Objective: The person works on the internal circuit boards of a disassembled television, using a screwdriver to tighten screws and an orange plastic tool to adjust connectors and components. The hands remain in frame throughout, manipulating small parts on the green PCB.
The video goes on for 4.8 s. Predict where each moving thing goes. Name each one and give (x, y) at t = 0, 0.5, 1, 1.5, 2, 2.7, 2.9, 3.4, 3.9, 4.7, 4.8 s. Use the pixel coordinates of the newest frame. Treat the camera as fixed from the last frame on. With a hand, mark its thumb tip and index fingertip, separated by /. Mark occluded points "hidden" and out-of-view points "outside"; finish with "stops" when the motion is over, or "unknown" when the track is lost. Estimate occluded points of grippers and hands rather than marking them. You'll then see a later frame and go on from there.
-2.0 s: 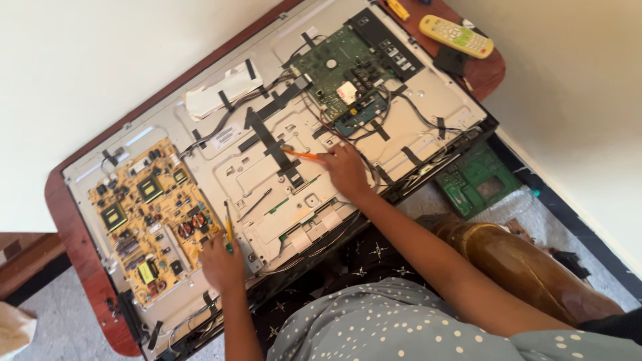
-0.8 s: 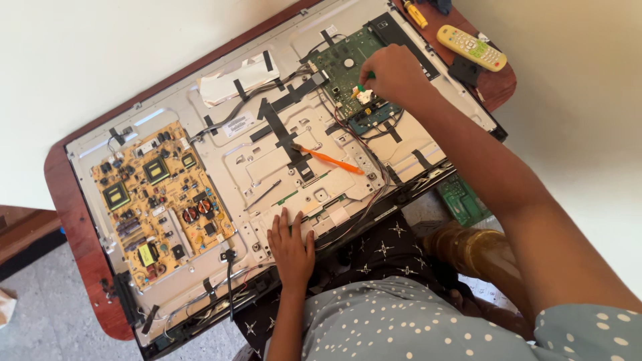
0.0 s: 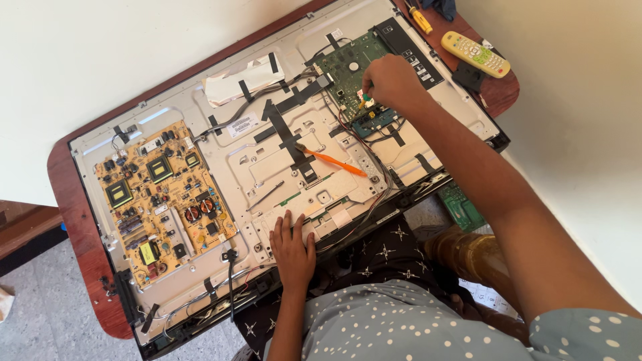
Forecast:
left hand: (310, 234)/(301, 217) (310, 234)/(301, 217) (310, 234)/(301, 216) (310, 234)/(301, 216) (310, 235)/(300, 218) (310, 235)/(300, 218) (310, 235)/(301, 217) (318, 162)/(308, 142) (359, 103)/(350, 103) (361, 108)/(357, 99) (355, 109)/(354, 102)
right hand: (372, 93)/(367, 92) (372, 94)/(366, 90) (372, 93)/(367, 90) (370, 89)/(367, 87) (365, 89)/(363, 82) (359, 90)/(356, 81) (350, 75)/(362, 71) (352, 81)/(355, 77) (338, 81)/(348, 63) (353, 91)/(356, 75) (347, 95)/(349, 77)

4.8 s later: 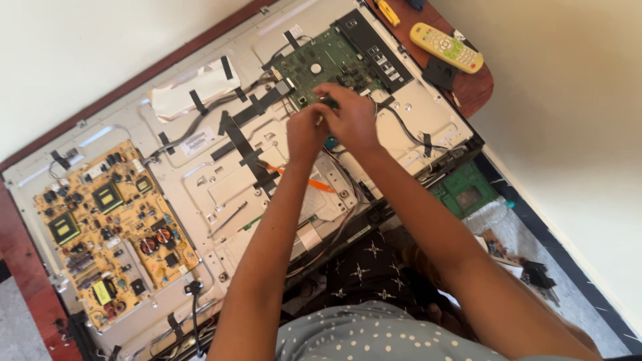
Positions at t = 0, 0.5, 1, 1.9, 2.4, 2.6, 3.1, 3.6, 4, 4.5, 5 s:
green-handled screwdriver: (327, 104) (310, 115) (327, 96) (320, 101) (323, 99) (314, 103) (313, 94) (319, 89) (322, 93) (326, 98) (330, 93)
left hand: (329, 118)/(327, 111) (318, 127)/(317, 119) (328, 118)/(326, 110) (332, 102)/(319, 89) (330, 104)/(324, 93) (327, 100)/(315, 88) (325, 100)/(317, 91) (323, 107)/(321, 91) (319, 99)/(316, 93) (334, 104)/(334, 90) (332, 132)/(315, 104)
right hand: (315, 109)/(316, 90) (310, 124)/(301, 111) (312, 104)/(324, 86) (316, 92)/(330, 66) (330, 96)/(333, 80) (304, 89)/(328, 87) (313, 98)/(303, 79) (310, 98)/(319, 82) (302, 86)/(319, 76) (324, 66)/(342, 79) (314, 93)/(323, 85)

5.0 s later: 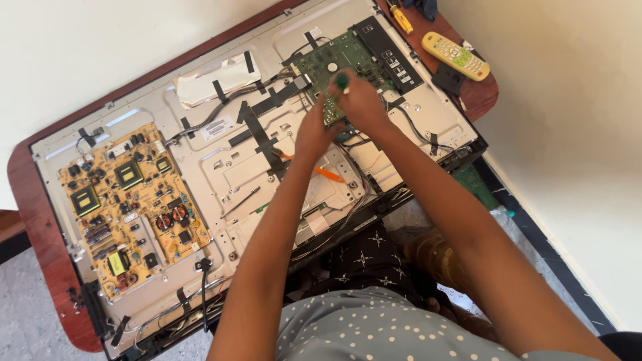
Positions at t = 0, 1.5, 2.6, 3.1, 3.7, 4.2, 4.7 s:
green-handled screwdriver: (342, 86) (361, 103) (361, 106) (347, 125) (346, 115) (344, 106) (348, 106)
right hand: (327, 85)/(336, 79) (355, 91)/(356, 95) (366, 110)/(358, 105) (350, 111)/(350, 103) (335, 111)/(343, 100) (355, 112)/(345, 102) (342, 104)/(367, 102)

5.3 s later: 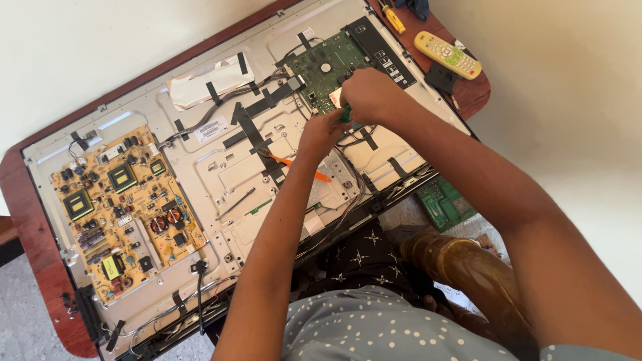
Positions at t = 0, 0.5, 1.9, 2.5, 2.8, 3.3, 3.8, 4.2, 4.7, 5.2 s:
right hand: (358, 119)/(347, 109) (353, 120)/(362, 110) (355, 116)/(343, 116) (345, 113)/(349, 109) (354, 122)/(348, 121) (333, 103)/(324, 94) (333, 80)/(329, 82) (339, 86)/(329, 91) (330, 90)/(330, 96) (336, 103)/(332, 83)

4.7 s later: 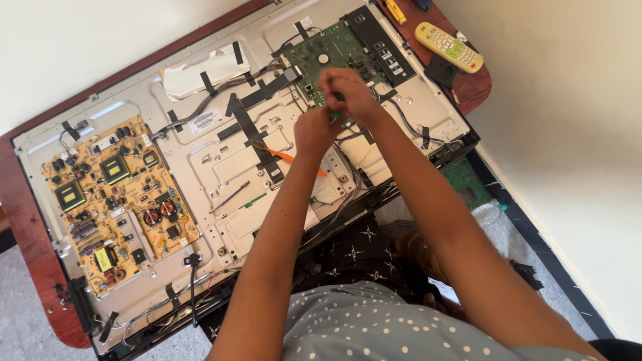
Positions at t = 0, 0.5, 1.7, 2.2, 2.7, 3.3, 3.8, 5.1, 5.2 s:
green-handled screwdriver: (336, 108) (342, 101) (342, 103) (319, 89) (199, 168) (228, 184) (269, 181) stops
thin metal rod: (231, 196) (231, 196) (231, 196) (231, 196) (241, 192) (244, 200) (350, 105) (341, 120) (339, 121)
left hand: (345, 116)/(337, 114) (343, 110)/(338, 102) (350, 116)/(339, 116) (334, 97)/(330, 90) (207, 186)/(196, 179) (230, 198)/(217, 190) (263, 191)/(258, 181) (268, 190)/(262, 182) (269, 190)/(262, 181)
right hand: (329, 80)/(329, 86) (334, 94)/(331, 73) (348, 104)/(342, 96) (328, 84)/(313, 55) (260, 180)/(254, 177) (250, 192)/(251, 188) (368, 102)/(362, 99) (351, 110)/(350, 107) (349, 114)/(348, 111)

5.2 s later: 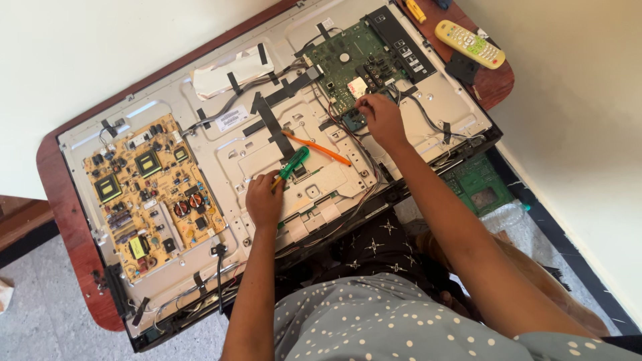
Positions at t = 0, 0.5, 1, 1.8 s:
left hand: (284, 181)/(278, 172) (286, 165)/(281, 153) (358, 103)/(352, 101) (352, 108)/(353, 102)
right hand: (361, 106)/(360, 104) (357, 110)/(354, 106) (350, 112)/(352, 105) (346, 121)/(349, 113)

